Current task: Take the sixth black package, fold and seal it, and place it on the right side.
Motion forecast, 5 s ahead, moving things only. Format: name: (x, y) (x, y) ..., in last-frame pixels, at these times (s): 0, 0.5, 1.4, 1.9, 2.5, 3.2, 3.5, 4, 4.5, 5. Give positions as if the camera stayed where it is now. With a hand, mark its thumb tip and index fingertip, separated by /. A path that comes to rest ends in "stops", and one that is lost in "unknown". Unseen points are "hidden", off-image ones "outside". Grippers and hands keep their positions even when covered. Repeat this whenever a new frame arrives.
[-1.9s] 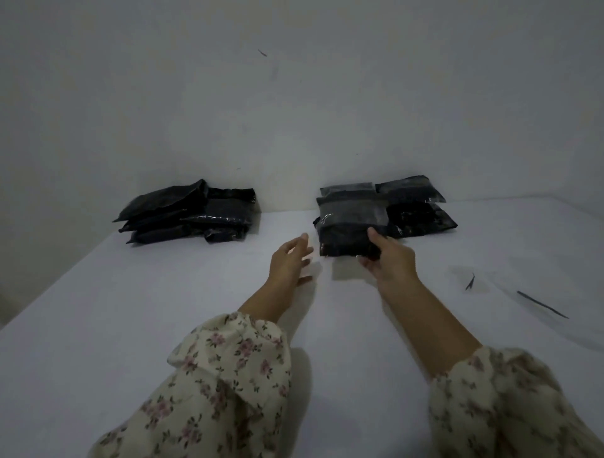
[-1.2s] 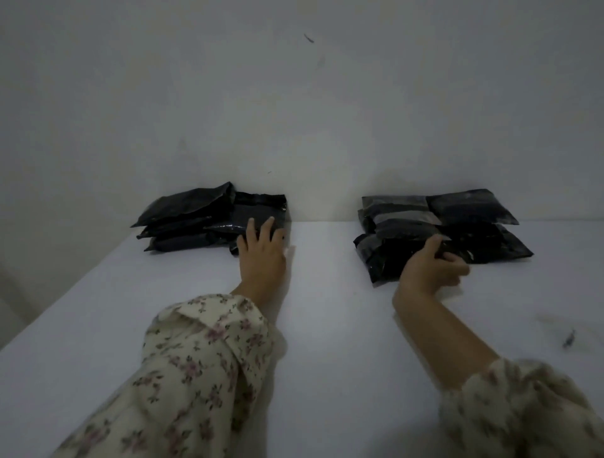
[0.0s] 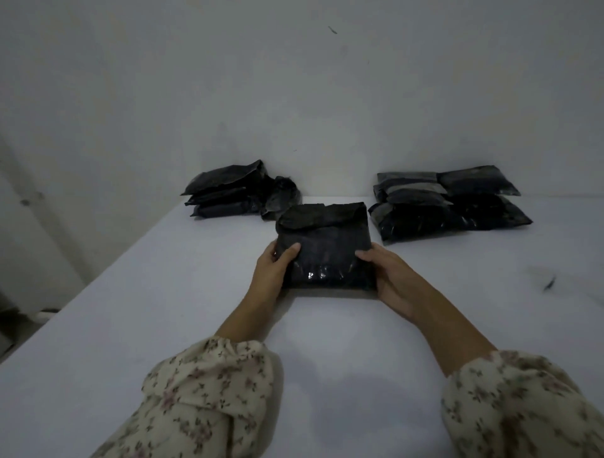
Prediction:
wide black plastic package: (324, 247) (333, 295) (348, 309) (355, 313) (382, 358) outside outside outside outside outside
left hand: (299, 246)/(293, 238) (304, 265)/(309, 258) (325, 284)/(333, 257) (323, 303)/(340, 292) (424, 357)/(404, 315) outside outside outside outside outside
right hand: (351, 255)/(343, 245) (354, 267)/(348, 249) (383, 280)/(373, 282) (395, 285)/(378, 291) (422, 324)/(416, 326) outside outside outside outside outside

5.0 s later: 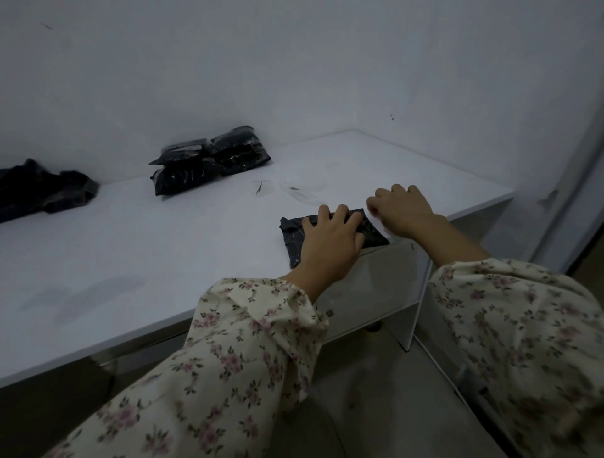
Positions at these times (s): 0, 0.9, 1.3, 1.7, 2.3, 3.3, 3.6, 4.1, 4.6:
wide black plastic package: (332, 237) (343, 236) (309, 239) (222, 251) (209, 256) (192, 263) stops
strip of clear tape: (379, 225) (391, 222) (361, 238) (245, 239) (220, 239) (219, 242) (214, 244) stops
left hand: (355, 231)/(350, 221) (365, 227)/(359, 226) (341, 229)/(337, 222) (242, 240)/(246, 236) (203, 222)/(218, 236) (186, 236)/(181, 239) (184, 234)/(184, 240) (179, 230)/(178, 241) (173, 226)/(174, 236)
right hand: (385, 206)/(374, 204) (402, 208)/(390, 211) (354, 208)/(347, 216) (235, 193)/(231, 195) (230, 206)/(234, 202) (252, 232)/(264, 218) (247, 231)/(263, 218) (251, 227)/(263, 215) (251, 226)/(262, 217)

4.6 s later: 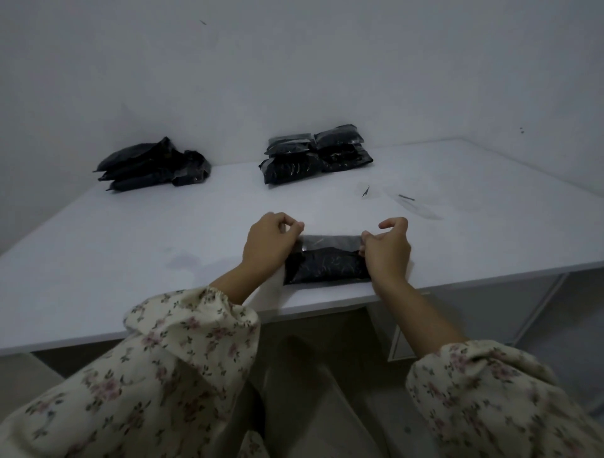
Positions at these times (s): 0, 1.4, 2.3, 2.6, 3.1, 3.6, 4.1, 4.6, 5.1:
wide black plastic package: (331, 259) (324, 266) (316, 263) (310, 256) (314, 241) (314, 242) (312, 242) stops
strip of clear tape: (330, 243) (326, 250) (316, 245) (307, 239) (309, 224) (310, 227) (313, 230) (312, 228) (310, 226)
left hand: (300, 220)/(297, 229) (299, 245)/(298, 253) (283, 242)/(284, 248) (277, 229)/(276, 233) (270, 215)/(268, 216) (266, 211)/(268, 221) (275, 230)/(273, 235) (274, 226)/(273, 237) (277, 223)/(278, 220)
right hand: (368, 231)/(381, 224) (366, 237)/(377, 226) (330, 237)/(335, 230) (330, 230)/(331, 220) (344, 221)/(345, 210) (344, 221)/(345, 211) (346, 221)/(346, 211) (346, 219)/(348, 207) (345, 217)/(346, 206)

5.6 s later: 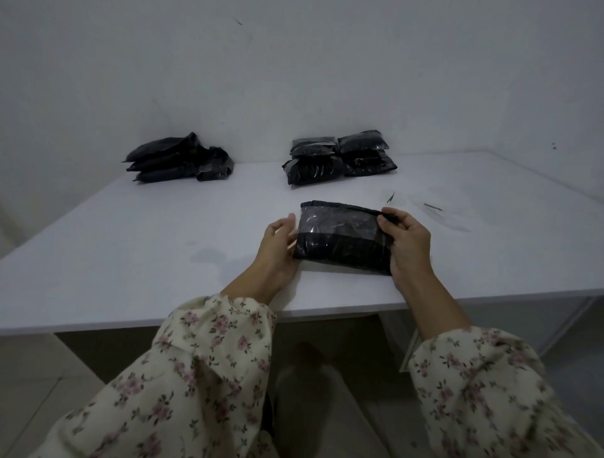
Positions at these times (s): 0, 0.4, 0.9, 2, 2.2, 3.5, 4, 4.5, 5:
wide black plastic package: (345, 237) (349, 236) (332, 226) (295, 245) (294, 247) (293, 250) (295, 250) (291, 244) (298, 223)
strip of clear tape: (341, 222) (344, 221) (332, 214) (308, 233) (304, 234) (298, 238) (302, 240) (297, 231) (296, 212)
left hand: (296, 217)/(298, 220) (297, 217)/(303, 209) (295, 225)/(299, 220) (307, 238)/(315, 213) (316, 238)/(325, 228) (316, 250)/(320, 230) (315, 249)/(327, 234) (291, 230)/(299, 214) (276, 223)/(267, 214)
right hand: (375, 221)/(379, 212) (378, 221)/(382, 212) (390, 206)/(369, 211) (331, 251)/(343, 222) (329, 259)/(337, 225) (333, 255)/(327, 250) (350, 266)/(334, 257) (317, 236)/(330, 242) (332, 205)/(324, 210)

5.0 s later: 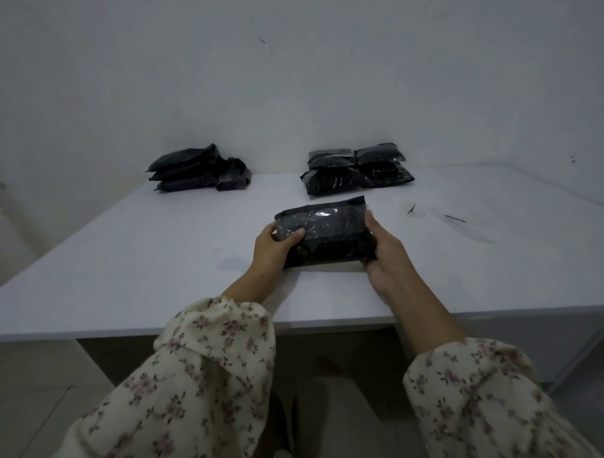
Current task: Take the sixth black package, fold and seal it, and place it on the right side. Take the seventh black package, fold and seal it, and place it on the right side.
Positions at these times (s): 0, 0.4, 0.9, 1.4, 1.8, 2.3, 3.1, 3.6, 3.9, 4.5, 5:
wide black plastic package: (325, 232) (327, 234) (326, 234) (324, 234) (323, 233) (326, 221) (351, 141) (344, 143) (340, 144) (332, 147) (332, 147)
narrow black plastic package: (233, 175) (233, 175) (233, 175) (233, 175) (233, 175) (233, 175) (233, 175) (233, 175) (233, 175) (244, 172) (252, 197)
strip of clear tape: (323, 221) (324, 224) (323, 223) (322, 223) (321, 222) (324, 207) (346, 126) (340, 132) (336, 135) (330, 141) (330, 141)
left hand: (303, 232)/(292, 223) (303, 235)/(306, 229) (303, 232)/(305, 228) (304, 234)/(305, 230) (303, 232)/(304, 229) (291, 211)/(303, 215) (290, 173)/(284, 168) (292, 187)/(287, 181) (280, 183)/(278, 178) (256, 178)/(251, 174) (236, 191)/(224, 191)
right hand: (361, 214)/(352, 220) (357, 216)/(348, 219) (354, 214)/(354, 215) (382, 210)/(369, 213) (353, 222)/(354, 219) (368, 202)/(356, 212) (344, 139)/(348, 143) unknown

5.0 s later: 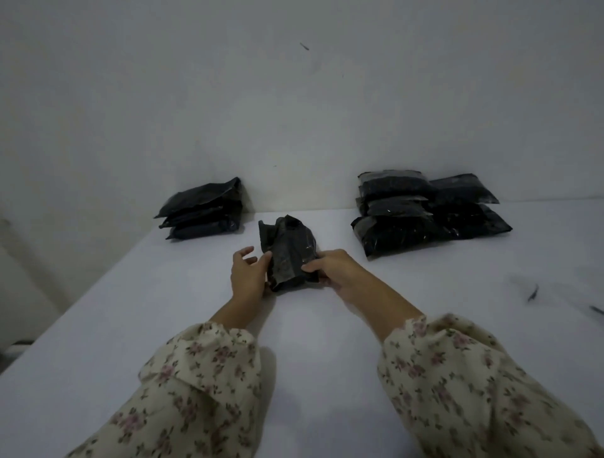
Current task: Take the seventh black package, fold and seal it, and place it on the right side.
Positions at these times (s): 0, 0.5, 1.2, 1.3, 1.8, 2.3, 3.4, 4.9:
narrow black plastic package: (289, 253) (322, 309) (326, 339) (327, 342) (333, 351) (337, 353) (345, 362) (506, 371)
left hand: (269, 251)/(252, 249) (316, 290)/(318, 282) (316, 306)/(320, 296) (315, 311)/(325, 303) (313, 317)/(334, 317) (311, 316)/(320, 304) (315, 327)/(335, 308) (534, 345)/(533, 324)
right hand: (302, 272)/(301, 264) (333, 274)/(324, 272) (350, 310)/(340, 300) (351, 314)/(338, 302) (356, 320)/(336, 310) (353, 314)/(343, 306) (346, 331)/(334, 316) (574, 352)/(589, 346)

